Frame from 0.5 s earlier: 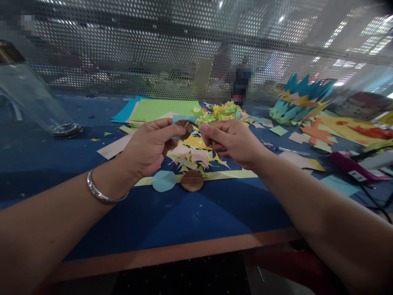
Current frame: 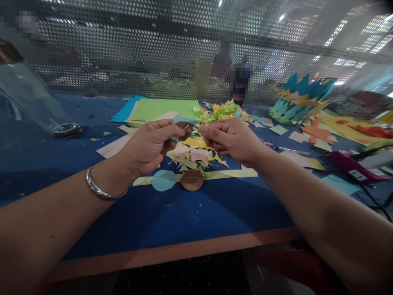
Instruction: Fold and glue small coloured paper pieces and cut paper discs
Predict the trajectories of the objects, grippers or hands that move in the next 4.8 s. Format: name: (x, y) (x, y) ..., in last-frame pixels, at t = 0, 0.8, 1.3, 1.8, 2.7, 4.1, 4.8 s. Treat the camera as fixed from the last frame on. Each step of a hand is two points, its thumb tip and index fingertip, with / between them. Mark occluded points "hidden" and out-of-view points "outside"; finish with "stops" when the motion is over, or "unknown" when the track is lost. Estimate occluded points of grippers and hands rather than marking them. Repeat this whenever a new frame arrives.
small brown disc template: (183, 130) (182, 132) (190, 143) (191, 144) (176, 122) (187, 130) (186, 131)
small light blue paper piece: (183, 120) (181, 124) (191, 137) (192, 137) (179, 115) (190, 121) (190, 122)
left hand: (187, 132)/(185, 133) (189, 134)/(187, 137) (198, 150)/(194, 155) (195, 146)/(193, 144) (184, 122)/(180, 123) (194, 131)/(193, 132) (196, 132)/(193, 132)
right hand: (196, 127)/(213, 147) (198, 122)/(209, 141) (191, 144)/(198, 140) (195, 144)/(204, 143) (198, 122)/(206, 143) (197, 125)/(209, 146) (197, 127)/(212, 146)

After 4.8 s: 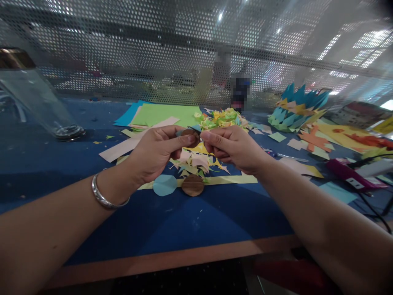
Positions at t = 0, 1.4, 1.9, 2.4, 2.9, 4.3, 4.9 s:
small brown disc template: (190, 138) (193, 154) (192, 141) (193, 138) (192, 140) (189, 140) (188, 144)
small light blue paper piece: (193, 129) (191, 149) (193, 132) (192, 127) (193, 130) (193, 133) (193, 138)
small scissors: (201, 134) (202, 138) (208, 127) (203, 133) (202, 135) (202, 137) (202, 141)
left hand: (199, 138)/(196, 138) (203, 157)/(189, 163) (201, 139)/(199, 143) (198, 137)/(197, 141) (199, 138)/(198, 142) (196, 141)/(195, 143) (193, 147)/(195, 149)
right hand: (201, 134)/(214, 153) (190, 151)/(203, 151) (200, 133)/(207, 142) (201, 134)/(208, 151) (201, 134)/(212, 152) (201, 138)/(219, 154) (199, 145)/(220, 156)

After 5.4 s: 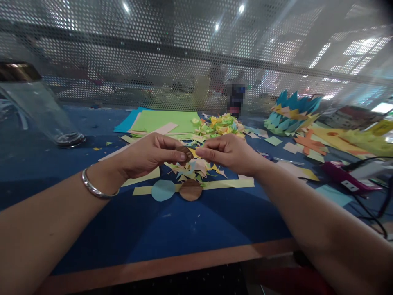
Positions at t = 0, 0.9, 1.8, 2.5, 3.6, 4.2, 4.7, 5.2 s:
small brown disc template: (184, 153) (184, 156) (178, 165) stops
small light blue paper piece: (184, 157) (175, 177) stops
larger light blue paper disc: (163, 190) (163, 190) (162, 196) (184, 149) (187, 151) (187, 151) (186, 147) (183, 152)
small scissors: (197, 149) (205, 157) (205, 160) hidden (213, 174) stops
left hand: (189, 159)/(191, 161) (193, 159)/(171, 170) (162, 190)/(159, 189) (192, 152)/(178, 150) (189, 144)/(193, 154) (198, 153)/(194, 154) (197, 150)/(192, 155) (192, 158)/(189, 162)
right hand: (195, 154)/(219, 161) (199, 162)/(216, 165) (199, 166)/(212, 165) (195, 158)/(193, 151) (198, 151)/(201, 153) (195, 153)/(200, 151) (194, 152)/(199, 151) (193, 155)/(197, 158)

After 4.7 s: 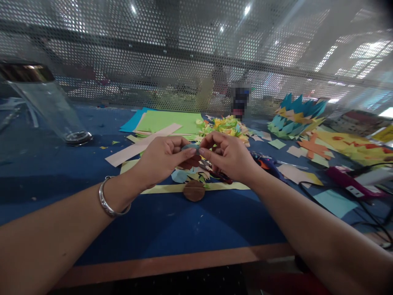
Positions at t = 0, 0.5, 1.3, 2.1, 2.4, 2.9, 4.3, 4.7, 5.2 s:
larger light blue paper disc: (192, 148) (189, 152) (196, 151) (194, 154) (195, 157) (193, 166) (197, 151) (193, 148) (193, 149)
left hand: (202, 151)/(197, 156) (196, 158)/(193, 163) (191, 152)/(187, 144) (195, 160)/(195, 151) (193, 163)/(192, 160) (194, 168)/(193, 171) (200, 148)/(200, 148) (206, 153)/(202, 151) (205, 156)/(201, 155)
right hand: (199, 153)/(203, 152) (198, 156)/(202, 159) (205, 158)/(209, 159) (203, 161)/(209, 162) (202, 164)/(207, 163) (203, 171)/(204, 171) (199, 153)/(200, 152) stops

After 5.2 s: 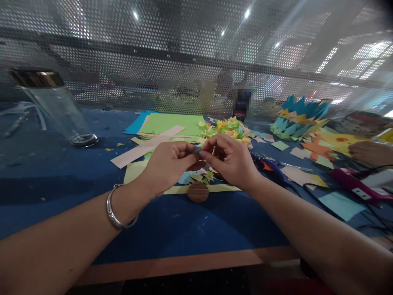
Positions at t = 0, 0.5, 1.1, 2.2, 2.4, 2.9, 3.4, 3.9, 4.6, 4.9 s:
small light blue paper piece: (184, 178) (184, 178) (184, 178) (185, 178) (185, 168) (192, 155) (198, 157) stops
larger light blue paper disc: (198, 151) (197, 153) (197, 154) (200, 169) (199, 182) (198, 189) stops
left hand: (209, 157)/(206, 156) (198, 159)/(203, 158) (204, 160)/(201, 164) (184, 177)/(184, 174) (187, 167)/(189, 163) (196, 154)/(191, 155) (202, 155)/(197, 157) (204, 161)/(197, 160) (200, 158)/(197, 152) (200, 158)/(196, 154)
right hand: (202, 153)/(206, 155) (202, 156)/(204, 154) (202, 154)/(206, 154) (203, 166)/(206, 168) (203, 181)/(205, 181) (201, 165)/(202, 163) (204, 160)/(204, 161) (204, 155)/(206, 158) stops

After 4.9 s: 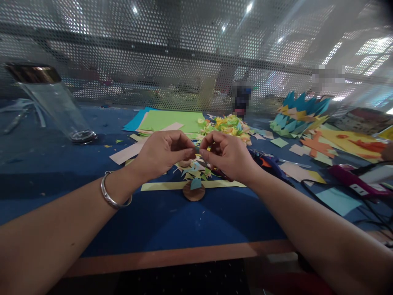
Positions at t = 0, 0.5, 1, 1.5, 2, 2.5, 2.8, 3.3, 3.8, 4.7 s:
small light blue paper piece: (196, 151) (196, 150) (197, 147) (195, 162) (196, 158) (196, 156) (191, 152) (197, 150) (196, 158) (197, 149)
left hand: (197, 154)/(194, 150) (197, 153)/(192, 146) (197, 154)/(192, 142) (193, 166)/(195, 148) (196, 163)/(197, 146) (196, 161)/(192, 152) (192, 158)/(188, 149) (188, 158)/(186, 151) (197, 164)/(198, 155) (203, 149)/(199, 147)
right hand: (200, 153)/(204, 152) (198, 153)/(202, 149) (201, 154)/(204, 154) (199, 166)/(201, 164) (201, 163)/(203, 162) (201, 163)/(205, 162) (208, 157)/(209, 156) (207, 154)/(209, 156) (202, 158)/(205, 160) (201, 153)/(205, 155)

